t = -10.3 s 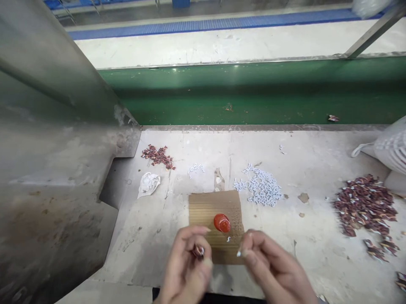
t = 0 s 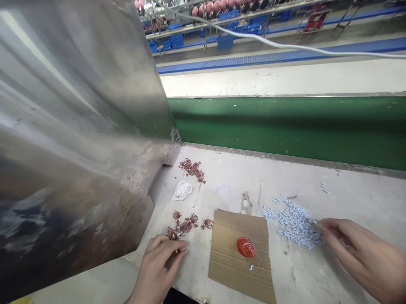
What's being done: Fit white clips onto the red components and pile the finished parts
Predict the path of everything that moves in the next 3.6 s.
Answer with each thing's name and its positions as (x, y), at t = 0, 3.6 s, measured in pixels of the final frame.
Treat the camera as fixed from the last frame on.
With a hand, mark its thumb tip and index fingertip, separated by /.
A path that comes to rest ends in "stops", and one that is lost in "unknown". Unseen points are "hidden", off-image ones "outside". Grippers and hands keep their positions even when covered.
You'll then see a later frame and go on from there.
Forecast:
left hand: (177, 250)/(181, 247) (221, 263)/(231, 254)
right hand: (322, 231)/(321, 233) (266, 270)/(260, 278)

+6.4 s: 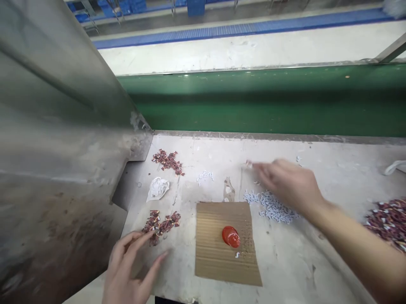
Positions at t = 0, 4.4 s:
left hand: (158, 249)/(154, 234) (205, 284)/(212, 261)
right hand: (261, 174)/(254, 175) (251, 275)/(246, 283)

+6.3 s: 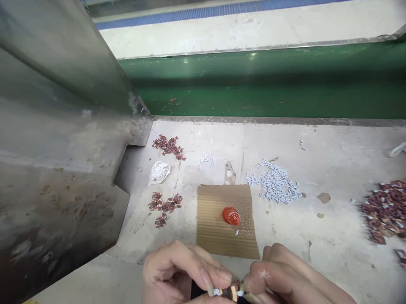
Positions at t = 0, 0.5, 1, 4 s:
left hand: outside/(212, 291) outside/(214, 284) (213, 282)/(197, 249) (241, 290)/(241, 267)

